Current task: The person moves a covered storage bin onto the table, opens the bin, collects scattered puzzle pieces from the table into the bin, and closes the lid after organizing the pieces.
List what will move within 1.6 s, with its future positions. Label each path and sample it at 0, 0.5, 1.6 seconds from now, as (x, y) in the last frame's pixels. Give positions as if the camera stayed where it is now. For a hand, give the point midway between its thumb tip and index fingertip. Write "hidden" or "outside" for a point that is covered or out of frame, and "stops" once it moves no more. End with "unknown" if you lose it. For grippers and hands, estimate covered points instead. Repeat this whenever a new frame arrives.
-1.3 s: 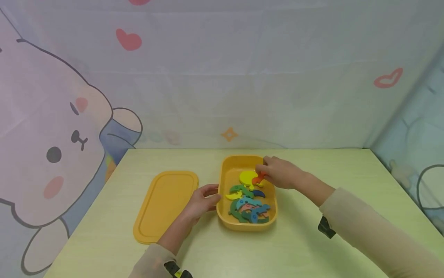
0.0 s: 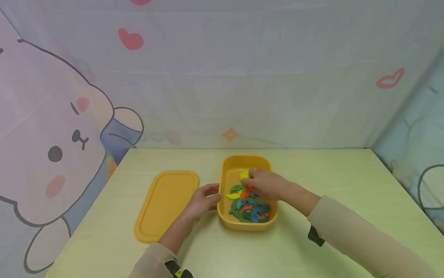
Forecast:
orange puzzle piece: (246, 193) (251, 202) (251, 202)

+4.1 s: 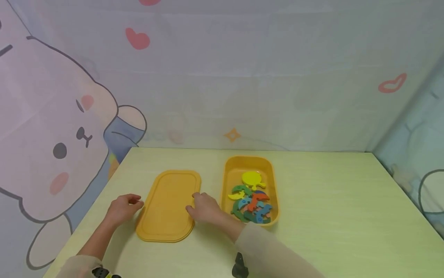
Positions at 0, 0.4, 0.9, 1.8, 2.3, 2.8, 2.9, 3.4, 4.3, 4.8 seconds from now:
yellow bin lid: (170, 205) (170, 205) (170, 205) (165, 205) (164, 198) (167, 192) (168, 191) (177, 186) (197, 183) (216, 182)
left hand: (145, 197) (148, 197) (151, 197) (145, 198) (143, 192) (147, 186) (147, 185) (154, 181) (173, 177) (189, 176)
right hand: (191, 198) (193, 199) (190, 198) (190, 195) (191, 184) (196, 178) (197, 178) (204, 174) (224, 172) (240, 172)

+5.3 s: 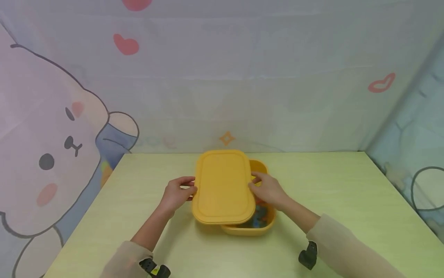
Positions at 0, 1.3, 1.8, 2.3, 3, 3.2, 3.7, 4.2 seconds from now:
yellow bin lid: (223, 186) (245, 191) stops
left hand: (197, 181) (216, 184) (216, 185) (216, 185) (216, 186) (217, 186) (219, 193) (220, 197)
right hand: (247, 176) (266, 182) (266, 183) (266, 183) (266, 185) (265, 184) (265, 190) (265, 196)

